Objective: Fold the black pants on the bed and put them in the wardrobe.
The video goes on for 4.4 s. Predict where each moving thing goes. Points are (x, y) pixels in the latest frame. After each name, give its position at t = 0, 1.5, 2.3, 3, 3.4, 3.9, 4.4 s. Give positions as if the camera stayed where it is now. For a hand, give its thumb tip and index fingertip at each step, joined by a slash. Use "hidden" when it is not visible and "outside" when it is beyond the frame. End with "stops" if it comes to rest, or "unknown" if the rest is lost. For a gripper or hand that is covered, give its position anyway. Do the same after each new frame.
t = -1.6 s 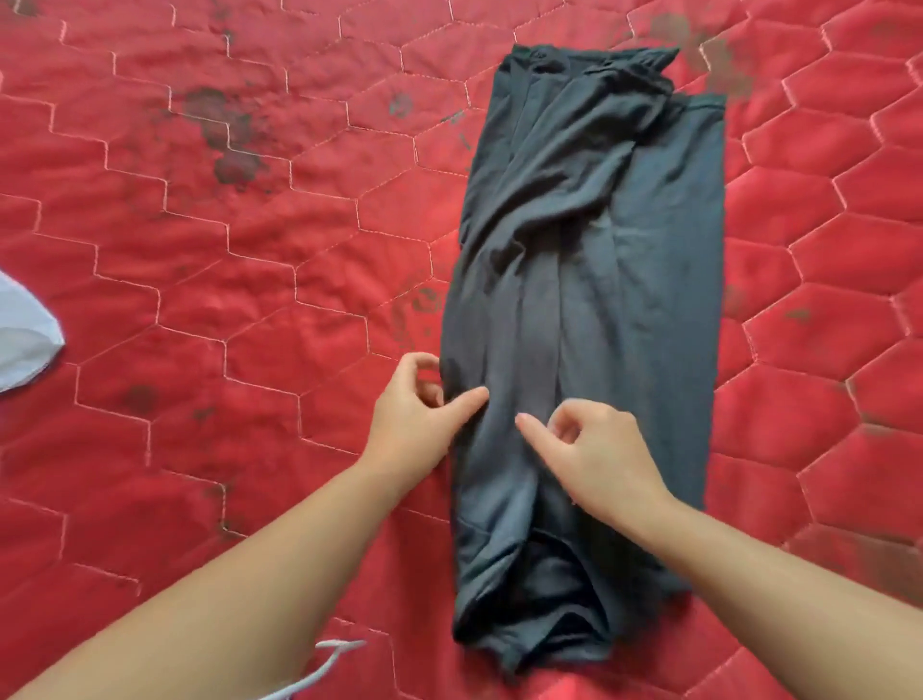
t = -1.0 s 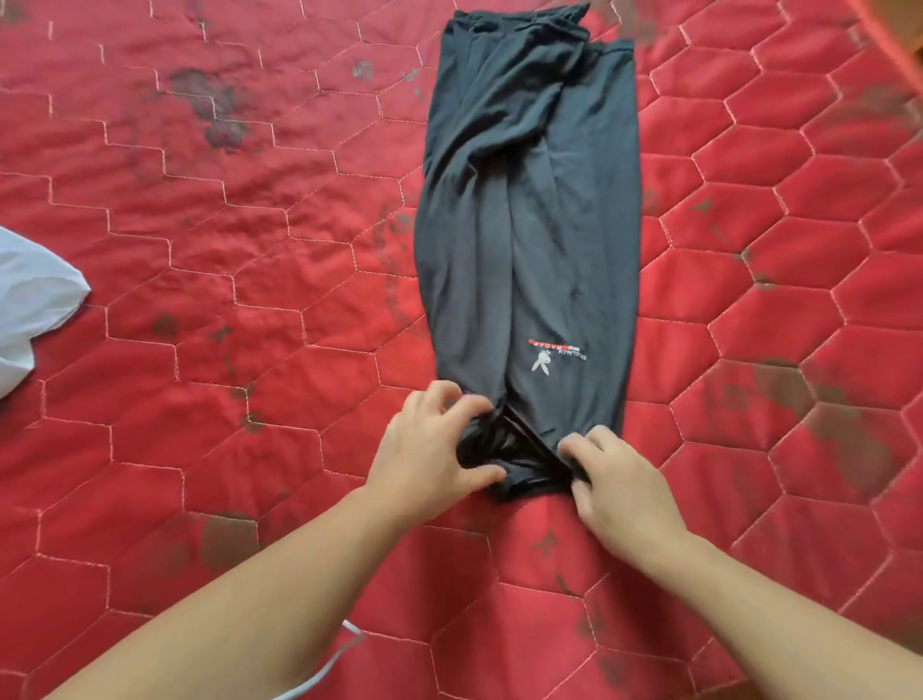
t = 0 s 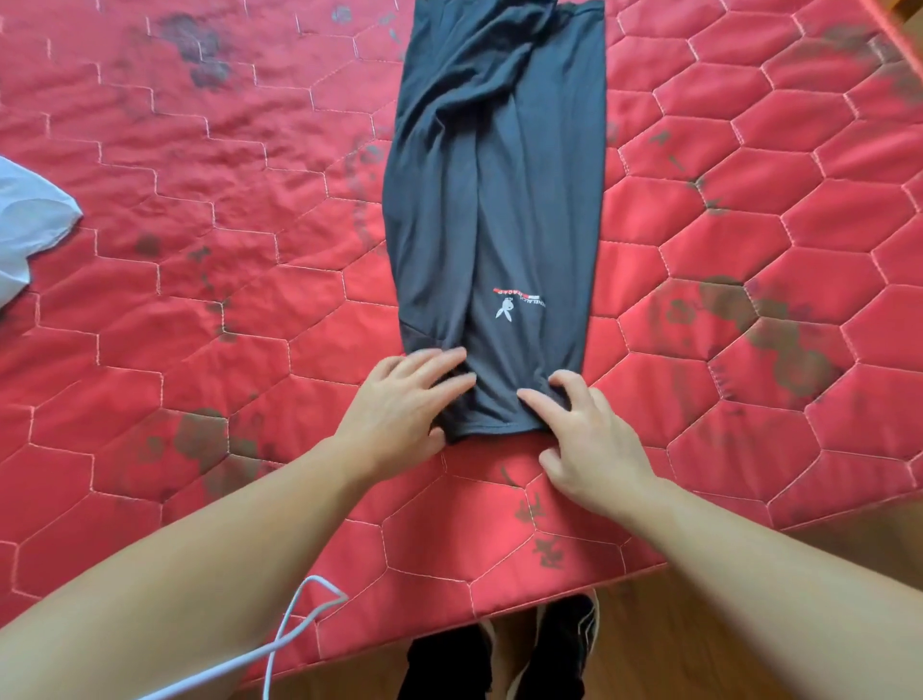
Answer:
black pants: (493, 217) (508, 151) (509, 176) (507, 172) (497, 172) (488, 165) (493, 162)
left hand: (428, 435)/(462, 383) (478, 23)/(477, 38) (490, 96)/(465, 66) (549, 167)/(555, 131) (513, 204)/(520, 175) (490, 199)/(494, 171) (475, 211)/(470, 182)
right hand: (552, 447)/(525, 386) (579, 9)/(577, 52) (534, 79)/(550, 43) (579, 109)/(601, 127) (587, 102)/(593, 101) (540, 144)/(548, 102) (565, 247)/(573, 251)

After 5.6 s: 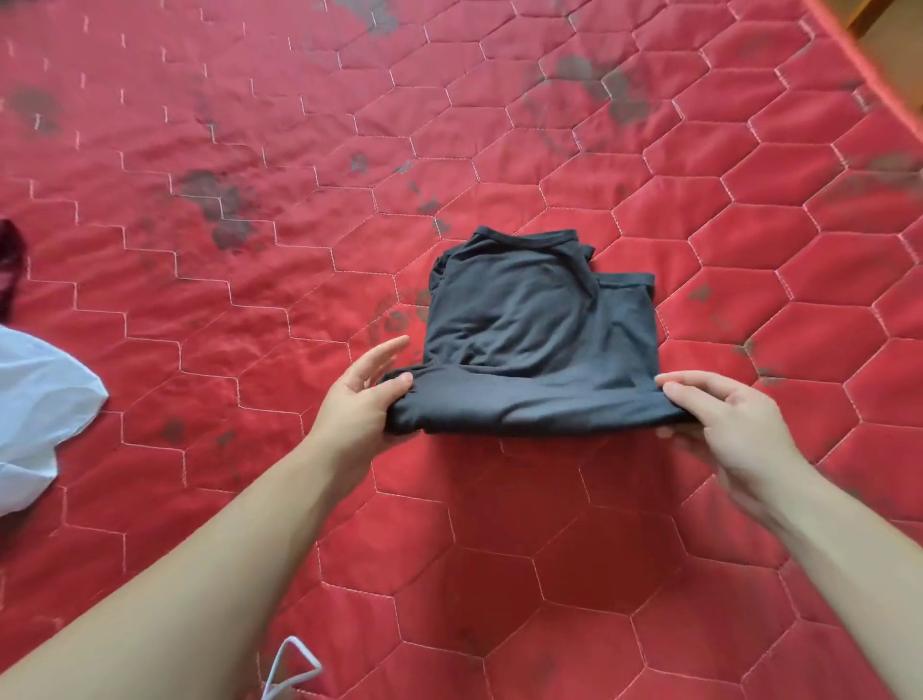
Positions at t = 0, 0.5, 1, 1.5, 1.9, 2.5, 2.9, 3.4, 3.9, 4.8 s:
black pants: (531, 343) (534, 290) (544, 281) (532, 286) (540, 286) (591, 257) (605, 285) (611, 283) (601, 297) (590, 291)
left hand: (414, 380)/(414, 340) (444, 243)/(446, 246) (481, 235)/(466, 206) (490, 274)/(453, 235) (482, 285)/(449, 292) (625, 277)/(623, 268) (557, 281)/(560, 253) (608, 299)/(622, 259) (602, 254)/(587, 257) (583, 232)/(564, 239)
right hand: (661, 388)/(652, 385) (649, 274)/(632, 265) (616, 239)/(625, 216) (531, 300)/(542, 255) (489, 283)/(506, 248) (645, 233)/(579, 242) (626, 289)/(618, 288) (641, 281)/(618, 290) (645, 293)/(642, 326) (629, 311)/(641, 343)

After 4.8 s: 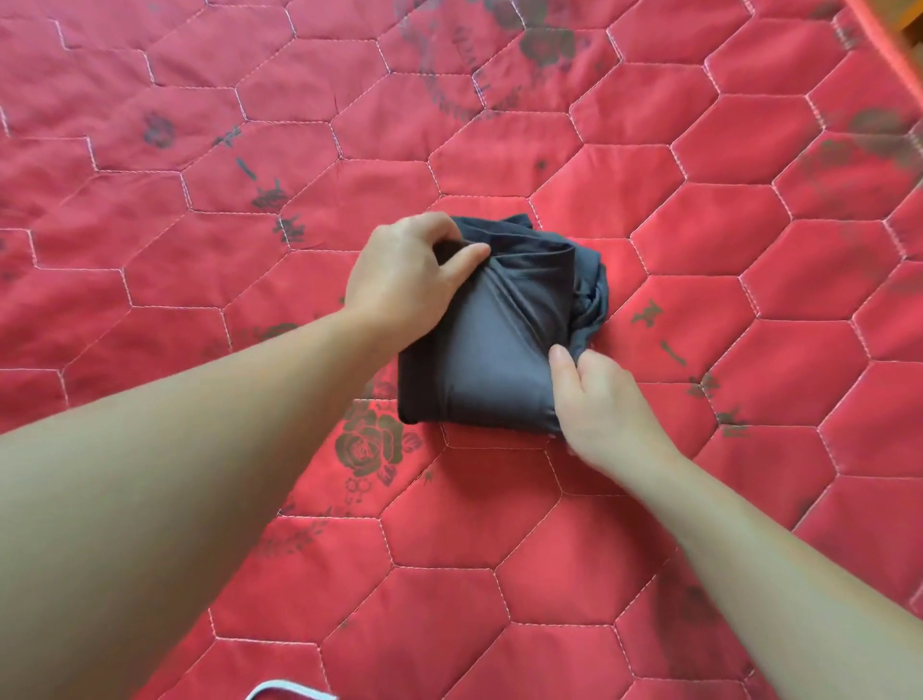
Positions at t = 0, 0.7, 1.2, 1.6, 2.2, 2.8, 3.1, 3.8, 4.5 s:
black pants: (500, 325) (514, 312) (497, 394) (309, 514) hidden hidden hidden hidden hidden
left hand: (486, 240)/(461, 249) (491, 298)/(443, 299) (465, 353)/(477, 404) (258, 464)/(316, 461) unknown
right hand: (555, 347)/(572, 396) (526, 318)/(589, 293) (491, 338)/(536, 354) (306, 440)/(343, 444) unknown

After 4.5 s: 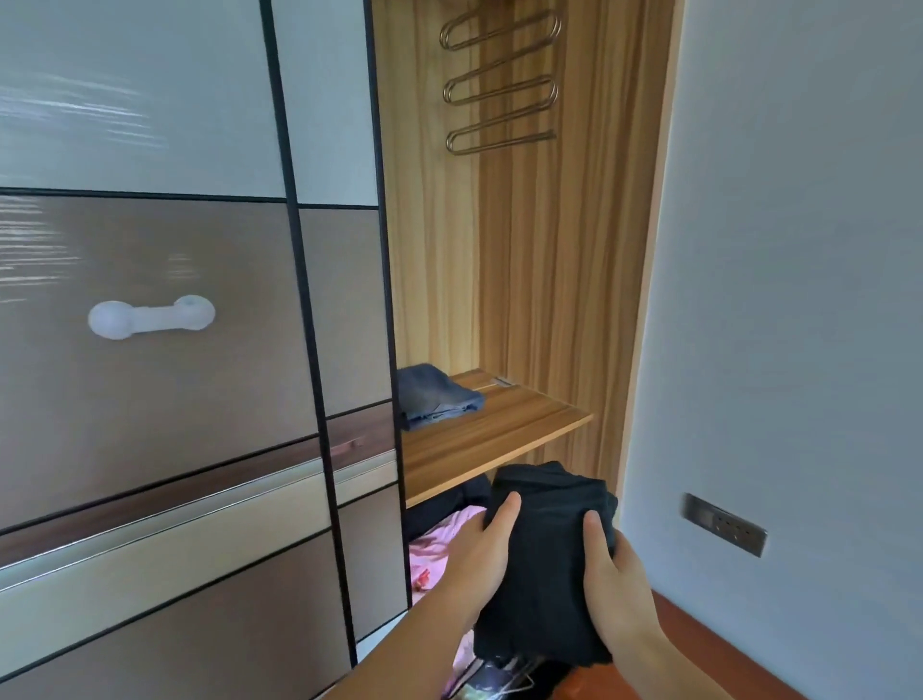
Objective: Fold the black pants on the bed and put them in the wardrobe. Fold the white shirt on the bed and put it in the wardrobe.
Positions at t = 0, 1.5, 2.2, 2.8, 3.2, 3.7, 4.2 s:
black pants: (548, 563) (433, 363) (439, 363) (457, 358) hidden hidden hidden
left hand: (510, 490)/(504, 507) (418, 379)/(415, 382) (439, 378)/(427, 367) (587, 409)/(589, 405) (807, 604)/(827, 589) unknown
right hand: (592, 508)/(576, 520) (443, 357)/(446, 355) (475, 380)/(477, 365) (647, 421)/(652, 406) (890, 673)/outside unknown

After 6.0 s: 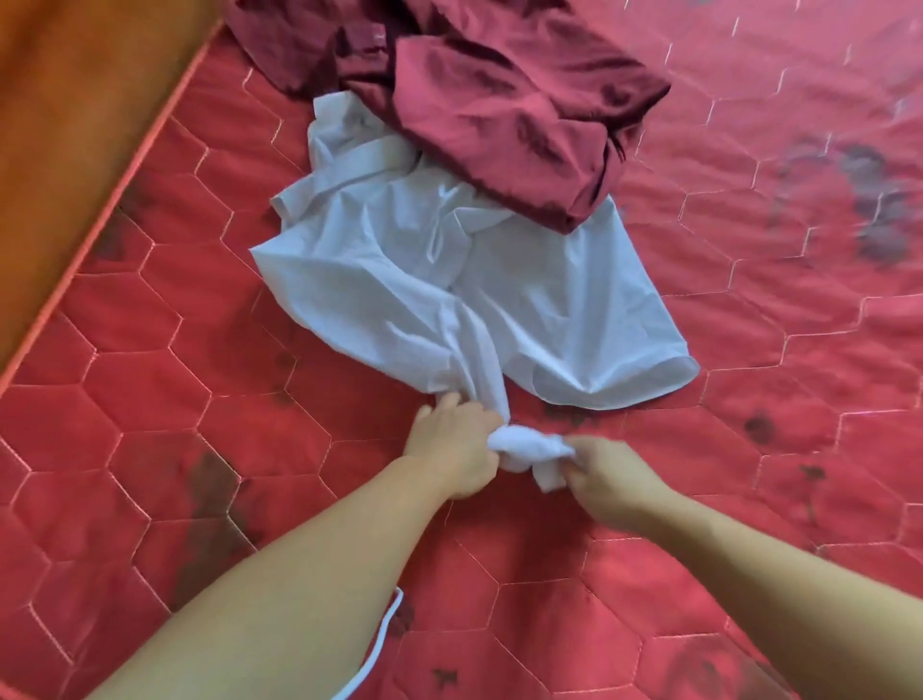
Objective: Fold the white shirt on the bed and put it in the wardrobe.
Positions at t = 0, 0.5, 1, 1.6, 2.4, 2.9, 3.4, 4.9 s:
white shirt: (461, 281) (484, 293) (566, 327) (597, 383) (656, 439) (703, 483) (874, 346) outside
left hand: (489, 443)/(499, 426) (731, 618)/(703, 624) (662, 555)/(635, 531) (629, 524)/(615, 545) unknown
right hand: (567, 469)/(545, 480) (661, 459)/(681, 512) (782, 629)/(799, 668) outside (695, 568)/(642, 488) outside unknown

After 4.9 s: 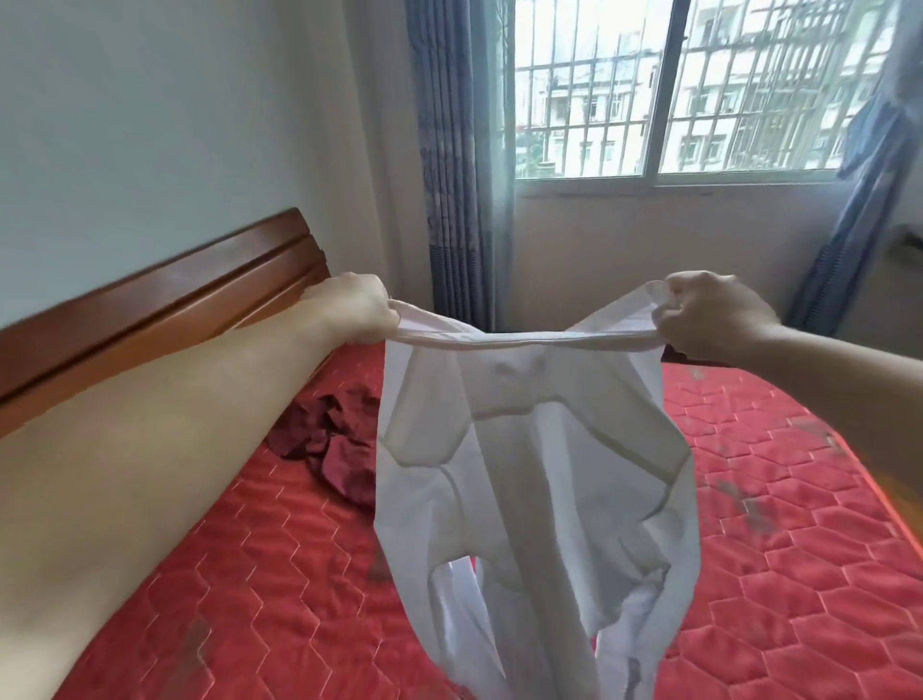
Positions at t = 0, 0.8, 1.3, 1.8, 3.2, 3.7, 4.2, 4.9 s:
white shirt: (534, 483) (550, 484) (528, 343) (532, 383) (526, 551) (515, 536) (516, 527) (508, 509)
left hand: (380, 319)/(379, 325) (441, 477)/(447, 489) unknown
right hand: (671, 314)/(674, 321) (681, 499)/(681, 506) (615, 242)/(604, 240) (612, 378)/(622, 379) (570, 547)/(579, 523) (538, 493)/(547, 501) (498, 490)/(503, 486) (474, 466)/(479, 471)

